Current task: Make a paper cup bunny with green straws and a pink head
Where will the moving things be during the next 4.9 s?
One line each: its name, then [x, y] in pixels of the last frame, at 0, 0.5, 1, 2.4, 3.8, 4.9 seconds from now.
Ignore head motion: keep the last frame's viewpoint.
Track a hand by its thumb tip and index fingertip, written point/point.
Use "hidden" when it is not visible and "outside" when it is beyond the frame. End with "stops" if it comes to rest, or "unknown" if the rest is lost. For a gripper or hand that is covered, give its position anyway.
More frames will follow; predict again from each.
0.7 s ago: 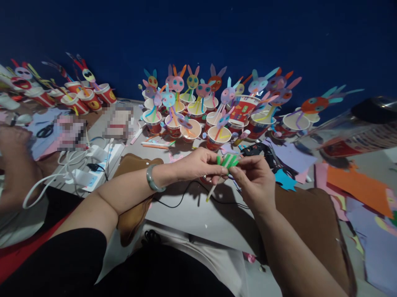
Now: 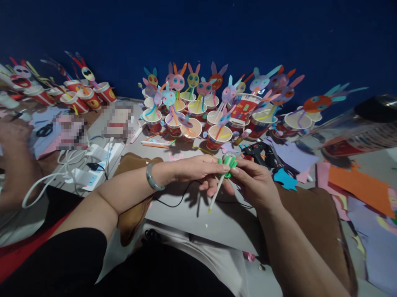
green straw bunny body on a white straw: [227, 166] [225, 169] [230, 179] [238, 177] stops
left hand: [240, 168]/[232, 185] [236, 180]/[226, 186] [234, 197]/[219, 210] [240, 187]/[231, 194] [229, 185]/[223, 189] [239, 190]/[221, 192]
right hand: [230, 169]/[226, 165] [228, 174]/[219, 171] [220, 178]/[223, 176] [242, 168]/[243, 171] [234, 172]/[237, 173] [239, 170]/[241, 170]

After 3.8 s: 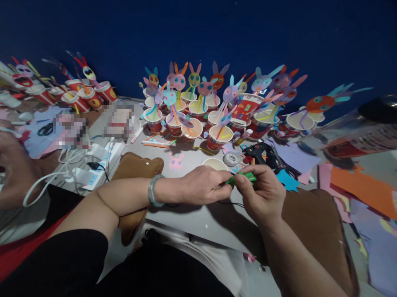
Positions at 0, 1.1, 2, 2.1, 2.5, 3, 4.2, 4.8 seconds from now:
left hand: [230, 186]/[223, 190] [239, 191]/[222, 192] [244, 196]/[231, 201] [245, 195]/[232, 198] [235, 189]/[226, 196] [240, 179]/[234, 196] [237, 184]/[233, 197] [237, 179]/[230, 177]
right hand: [235, 173]/[238, 173] [240, 171]/[241, 171] [228, 177]/[233, 177] [228, 177]/[233, 176] [230, 173]/[231, 175] [241, 173]/[240, 174] [242, 177]/[241, 175] [249, 169]/[246, 169]

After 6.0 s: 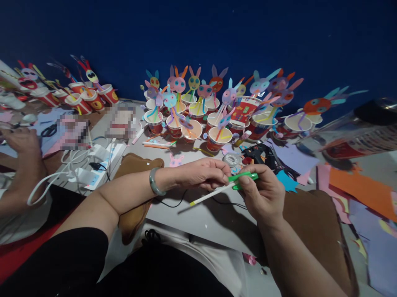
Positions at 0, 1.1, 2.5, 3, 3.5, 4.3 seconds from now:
green straw bunny body on a white straw: [237, 180] [236, 178] [236, 168] [241, 170] [263, 164] [239, 173]
left hand: [230, 182]/[225, 178] [234, 178]/[226, 181] [240, 175]/[224, 177] [234, 167]/[229, 168] [211, 189]/[226, 150] [219, 184]/[230, 158]
right hand: [239, 176]/[238, 173] [240, 173]/[238, 173] [233, 170]/[230, 169] [232, 171]/[234, 169] [253, 160]/[256, 157] [233, 172]/[231, 168]

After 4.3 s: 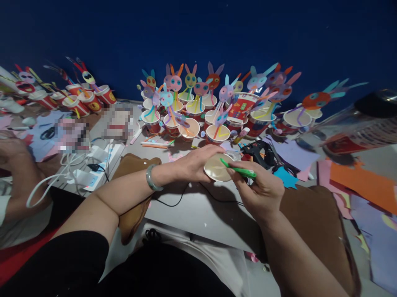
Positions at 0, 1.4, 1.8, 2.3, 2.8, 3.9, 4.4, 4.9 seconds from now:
green straw bunny body on a white straw: [236, 170] [226, 169] [223, 169] [227, 168] [235, 169] [242, 168] [238, 169] [235, 172]
left hand: [217, 182]/[227, 156] [215, 180]/[225, 159] [210, 185]/[220, 159] [211, 181]/[216, 165] [218, 181]/[222, 158] [220, 177]/[221, 155] stops
right hand: [230, 169]/[228, 166] [224, 171]/[220, 166] [220, 171]/[216, 168] [223, 170]/[220, 167] [229, 171]/[226, 167] [234, 168]/[234, 163] [231, 168]/[230, 166] [226, 169]/[227, 166]

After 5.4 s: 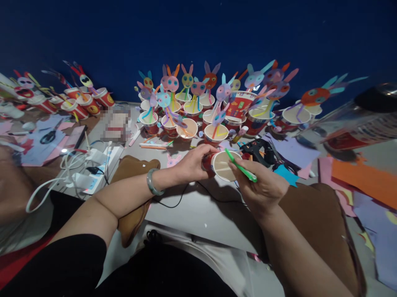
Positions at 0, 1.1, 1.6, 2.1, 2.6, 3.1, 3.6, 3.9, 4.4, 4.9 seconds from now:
green straw bunny body on a white straw: [241, 167] [242, 171] [276, 159] [259, 151] [271, 156] [269, 158] [267, 166] [259, 162] [236, 168] [234, 169]
red patterned paper cup: [222, 166] [225, 165] [243, 154] [237, 157] [243, 155] [241, 155] [241, 159] [233, 158] [220, 170] [219, 171]
left hand: [215, 172]/[220, 156] [218, 174]/[225, 154] [220, 161]/[214, 140] [219, 159]/[224, 148] [219, 159]/[222, 146] [219, 157]/[220, 146] [220, 157]/[221, 146] [208, 157]/[213, 146] [222, 184]/[231, 161] [220, 188]/[232, 161]
right hand: [230, 165]/[232, 162] [231, 166]/[234, 166] [252, 150]/[250, 156] [245, 150]/[250, 155] [245, 152]/[251, 147] [241, 154]/[250, 148] [235, 155]/[246, 150] [233, 161]/[242, 159] [224, 170]/[227, 167] [224, 169]/[223, 167]

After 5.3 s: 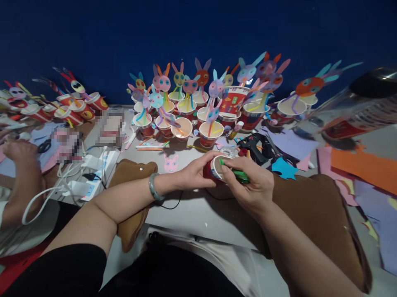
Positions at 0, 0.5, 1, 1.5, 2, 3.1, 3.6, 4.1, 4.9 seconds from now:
green straw bunny body on a white straw: [236, 172] [231, 182] [232, 181] [222, 156] [217, 150] [205, 161] [202, 159] stops
red patterned paper cup: [216, 169] [219, 174] [222, 174] [220, 160] [215, 154] [211, 163] [210, 163] stops
left hand: [219, 187]/[227, 159] [223, 189]/[230, 163] [223, 188]/[237, 164] [224, 176]/[221, 140] [223, 171]/[215, 135] [214, 170]/[211, 167] [212, 165]/[206, 164] [208, 162]/[203, 164] [211, 164]/[206, 164]
right hand: [222, 168]/[218, 166] [222, 177]/[219, 178] [221, 174]/[218, 174] [222, 169]/[243, 148] [214, 168]/[229, 141] [207, 174]/[210, 151] [207, 173]/[210, 154] [207, 172]/[207, 150] [203, 174]/[206, 150]

